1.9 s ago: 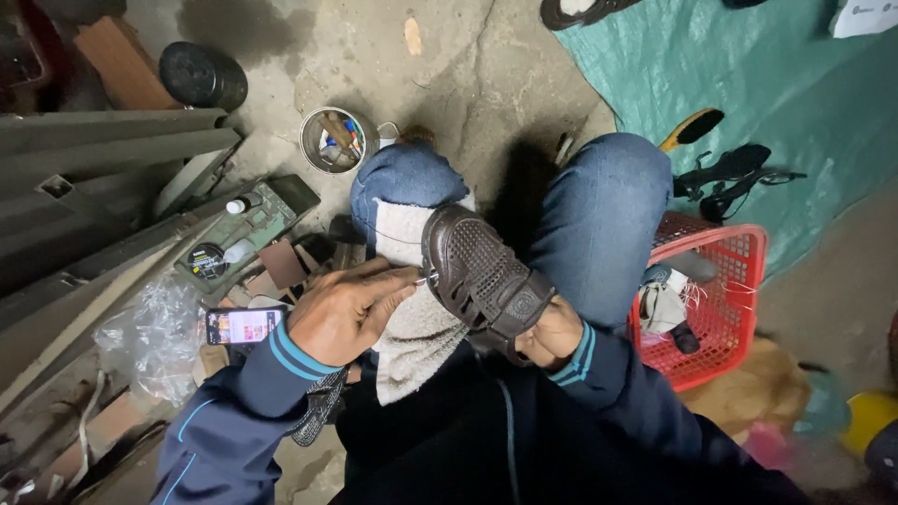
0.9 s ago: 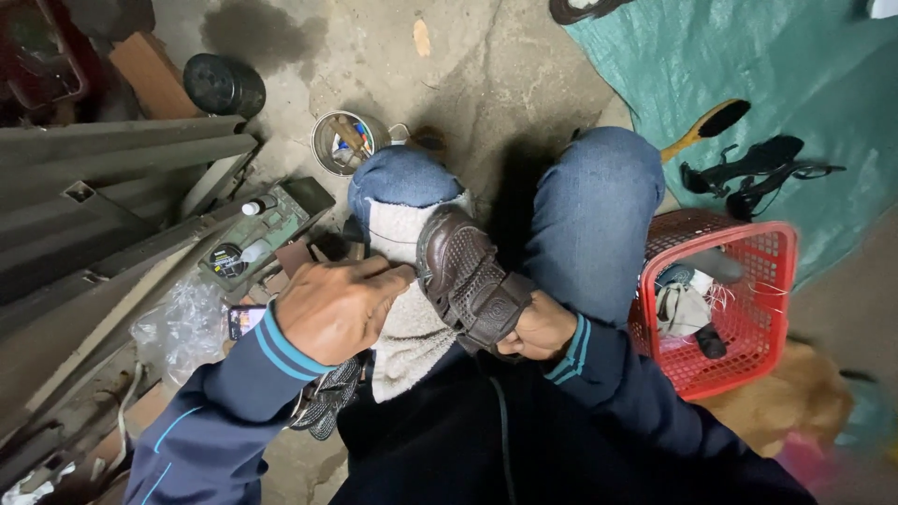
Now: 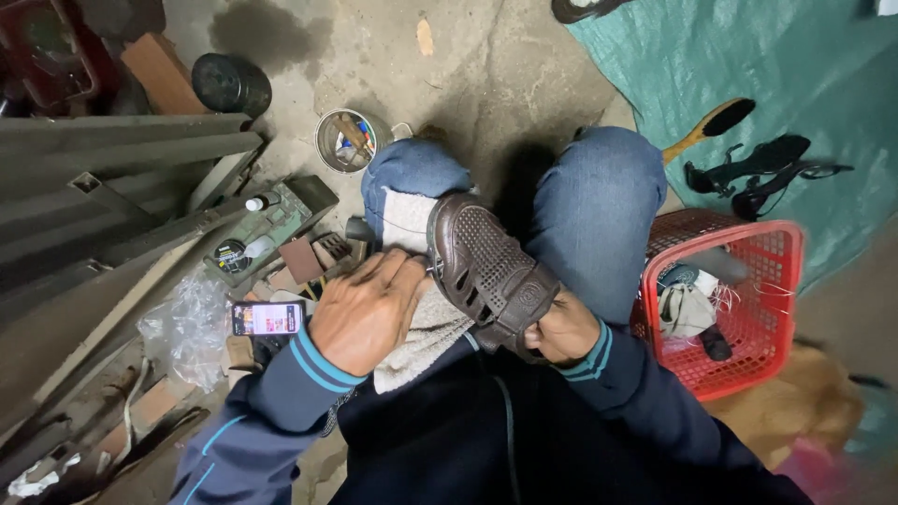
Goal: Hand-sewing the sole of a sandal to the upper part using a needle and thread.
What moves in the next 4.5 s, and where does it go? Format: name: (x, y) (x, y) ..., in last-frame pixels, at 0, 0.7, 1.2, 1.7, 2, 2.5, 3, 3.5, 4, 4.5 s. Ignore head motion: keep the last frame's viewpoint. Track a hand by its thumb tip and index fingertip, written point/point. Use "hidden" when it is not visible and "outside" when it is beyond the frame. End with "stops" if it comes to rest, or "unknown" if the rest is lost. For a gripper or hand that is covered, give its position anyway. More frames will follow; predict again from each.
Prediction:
brown perforated leather sandal: (488, 274) (497, 270) (499, 271) (490, 259) (493, 249) (556, 246) (536, 245) (524, 248) (557, 232) (525, 260)
sewing awl with wooden handle: (425, 272) (359, 264) (389, 279) (356, 279) (414, 296) (497, 286) hidden hidden hidden (447, 357)
dark sewing thread: (406, 229) (420, 254) (427, 220) (432, 218) (423, 200) stops
left hand: (425, 271)/(415, 279) (410, 274)/(343, 276) (451, 297)/(397, 202) (397, 269)/(392, 264) (450, 290)/(457, 270) (522, 289)/(535, 229) (533, 268)/(520, 218) (519, 247)/(509, 207) (523, 259)/(516, 223) (488, 341)/(489, 304)
right hand: (505, 304)/(502, 308) (525, 304)/(511, 287) (551, 330)/(532, 312) (470, 352)/(515, 268) (473, 290)/(506, 182) (551, 287)/(608, 235) (565, 251)/(573, 207) (570, 229)/(628, 164) (573, 244)/(710, 170) (496, 303)/(540, 158)

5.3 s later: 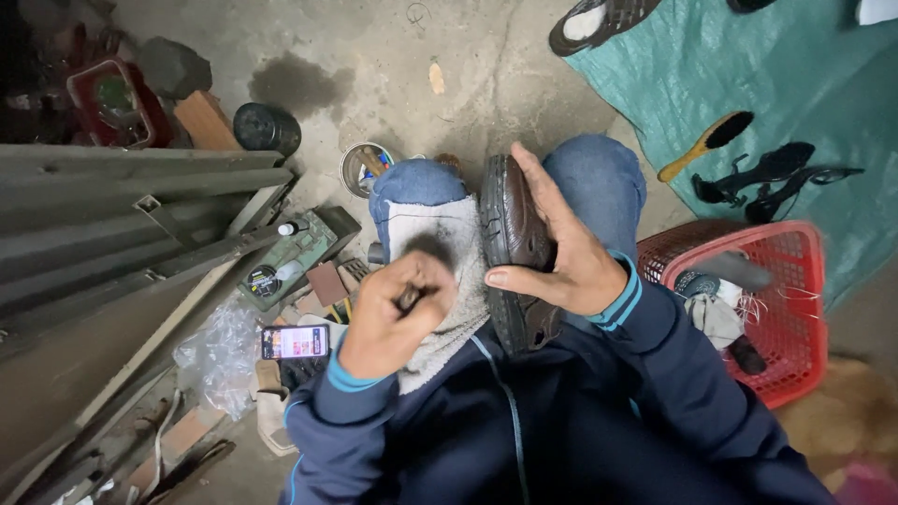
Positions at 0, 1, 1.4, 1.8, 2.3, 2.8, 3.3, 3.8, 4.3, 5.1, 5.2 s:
brown perforated leather sandal: (519, 245) (486, 247) (512, 255) (514, 257) (515, 251) (507, 244) (492, 242) (519, 245) (537, 253) (553, 254) (555, 254)
sewing awl with wooden handle: (408, 297) (322, 378) (324, 358) (411, 278) (437, 257) (419, 251) (421, 278) (439, 310) (419, 282) (366, 334) (361, 340)
dark sewing thread: (449, 224) (409, 276) (418, 255) (434, 231) (436, 232) (439, 233) (435, 236) (435, 227) (453, 243) (455, 307) (464, 301)
left hand: (440, 303)/(448, 297) (318, 372)/(302, 407) (310, 344)/(303, 367) (456, 261)/(433, 245) (490, 251)/(439, 220) (456, 234)/(452, 215) (451, 255)/(437, 230) (448, 265)/(399, 183) (464, 269)/(443, 213) (506, 251)/(510, 227) (513, 252)/(518, 226)
right hand: (496, 281)/(518, 155) (456, 251)/(484, 160) (573, 312)/(588, 257) (554, 317)/(561, 295) (731, 347)/(714, 337) (487, 253)/(518, 161) (468, 253)/(467, 169) (493, 273)/(496, 186) (508, 275)/(521, 185) (532, 290)/(547, 184) (532, 291)/(551, 176)

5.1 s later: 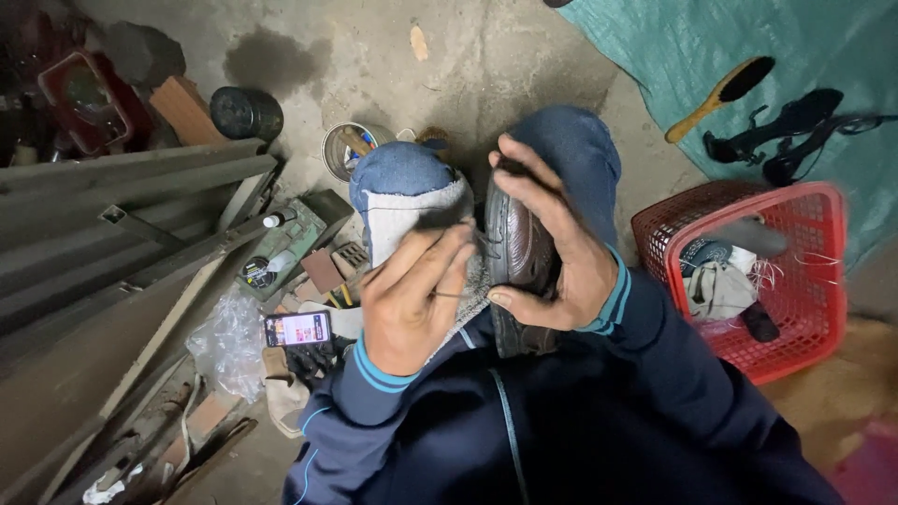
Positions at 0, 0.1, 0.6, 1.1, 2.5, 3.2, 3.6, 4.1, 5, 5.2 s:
brown perforated leather sandal: (519, 252) (520, 252) (482, 244) (483, 253) (488, 257) (494, 252) (495, 250) (494, 257) (487, 262) (492, 256)
sewing awl with wooden handle: (332, 340) (328, 345) (309, 368) hidden (377, 275) (420, 267) (422, 265) (410, 281) (413, 324) (413, 324)
dark sewing thread: (446, 292) (457, 286) (415, 261) (420, 248) hidden hidden hidden hidden (384, 260) (380, 261)
left hand: (465, 253)/(465, 228) (474, 252)/(476, 225) (348, 365)/(358, 357) (292, 377)/(281, 379) (411, 251)/(396, 214) (457, 238)/(443, 227) (459, 237)/(448, 226) (442, 256)/(444, 232) (446, 295)/(448, 300) (448, 296)/(450, 303)
right hand: (497, 292)/(502, 178) (497, 293)/(506, 170) (463, 263)/(468, 149) (524, 304)/(536, 236) (553, 323)/(544, 296) (548, 349)/(532, 324) (557, 364)/(535, 333) (532, 341)/(527, 304) (511, 293)/(496, 274) (513, 287)/(502, 261)

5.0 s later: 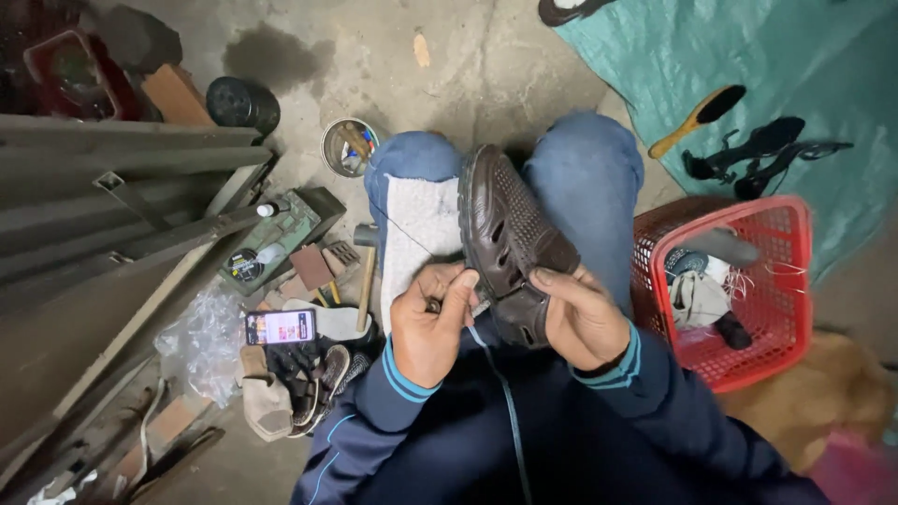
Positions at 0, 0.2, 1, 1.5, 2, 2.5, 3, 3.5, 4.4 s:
brown perforated leather sandal: (514, 243) (512, 241) (508, 241) (503, 237) (501, 239) (505, 225) (507, 232) stops
sewing awl with wooden handle: (435, 304) (437, 303) (379, 266) (449, 260) (447, 259) (440, 228) (455, 216) (462, 214) (463, 216)
dark sewing thread: (414, 236) (413, 235) (428, 192) (428, 192) (428, 192) (428, 192) (428, 192) hidden hidden
left hand: (469, 276)/(470, 282) (474, 276)/(474, 284) (387, 278)/(380, 248) (434, 301)/(445, 261) (429, 301)/(444, 258) (410, 271)/(436, 235) (410, 250)/(448, 214) (416, 250)/(459, 212) (422, 243)/(460, 213)
right hand: (536, 274)/(523, 254) (533, 271)/(522, 246) (534, 266)/(509, 241) (537, 266)/(503, 222) (536, 264)/(509, 231) (520, 270)/(502, 232) (519, 291)/(516, 269) (515, 293)/(509, 247) (511, 301)/(511, 265)

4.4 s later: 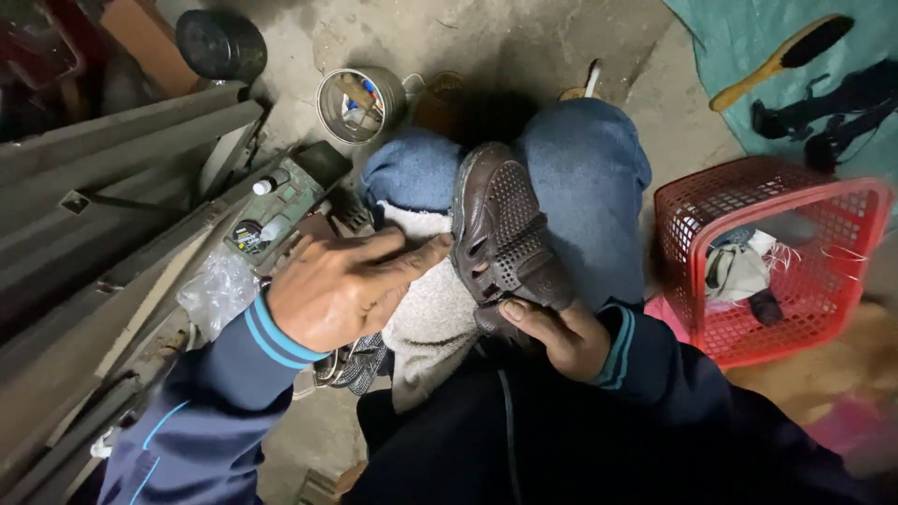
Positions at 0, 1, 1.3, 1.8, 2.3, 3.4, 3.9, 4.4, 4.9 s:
brown perforated leather sandal: (507, 238) (513, 242) (516, 243) (514, 239) (498, 249) (495, 289) (486, 245) (489, 248) (485, 252)
sewing awl with wooden handle: (448, 240) (446, 244) (443, 248) (434, 244) (422, 273) (410, 291) (418, 288) (416, 277) (417, 276)
left hand: (398, 272)/(443, 239) (399, 281)/(442, 248) (406, 277)/(442, 250) (422, 271)/(455, 247) (412, 285)/(411, 265) (418, 300)/(408, 303) (410, 308)/(418, 293) (403, 297)/(425, 282) (403, 288)/(423, 275)
right hand: (507, 316)/(508, 282) (523, 319)/(530, 278) (520, 320)/(524, 269) (512, 310)/(519, 281) (525, 348)/(522, 319) (664, 439)/(640, 439) (518, 287)/(505, 306) (509, 273)/(498, 292) (501, 277)/(489, 289)

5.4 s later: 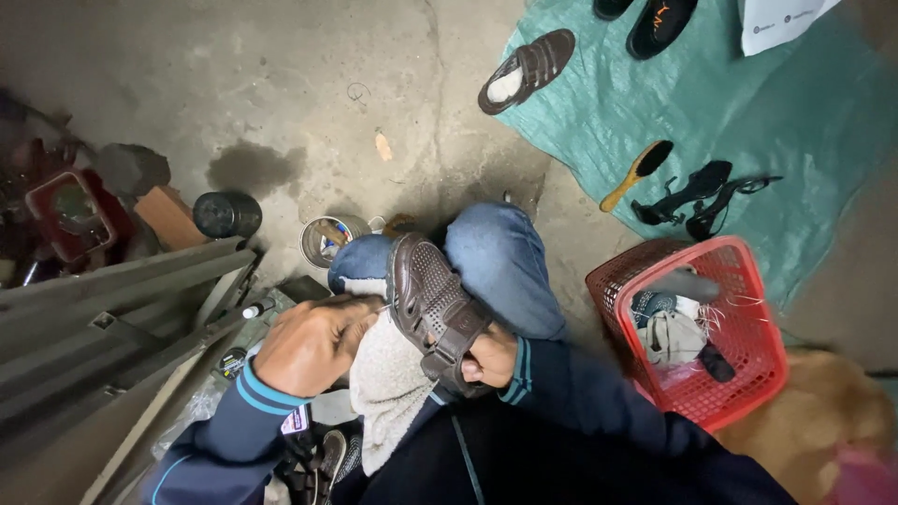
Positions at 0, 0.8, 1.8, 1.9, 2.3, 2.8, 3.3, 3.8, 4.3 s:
brown perforated leather sandal: (436, 309) (449, 302) (452, 300) (452, 300) (453, 297) (442, 293) (412, 296) (431, 304) (432, 309)
sewing awl with wooden handle: (380, 310) (393, 295) (358, 307) (350, 308) (285, 331) (345, 322) (324, 339) (366, 342) (343, 344)
left hand: (366, 318)/(372, 325) (371, 314)/(382, 291) (389, 307)/(335, 324) (388, 310)/(333, 324) (327, 338)/(276, 349) (391, 317)/(348, 253) (364, 335)/(353, 281) (400, 345)/(391, 338) (379, 328)/(372, 306)
right hand: (442, 331)/(443, 347) (465, 338)/(456, 338) (467, 326)/(467, 342) (468, 326)/(463, 335) (490, 344)/(475, 326) (472, 338)/(472, 357) (392, 333)/(368, 242) (401, 322)/(383, 236) (401, 325)/(381, 238)

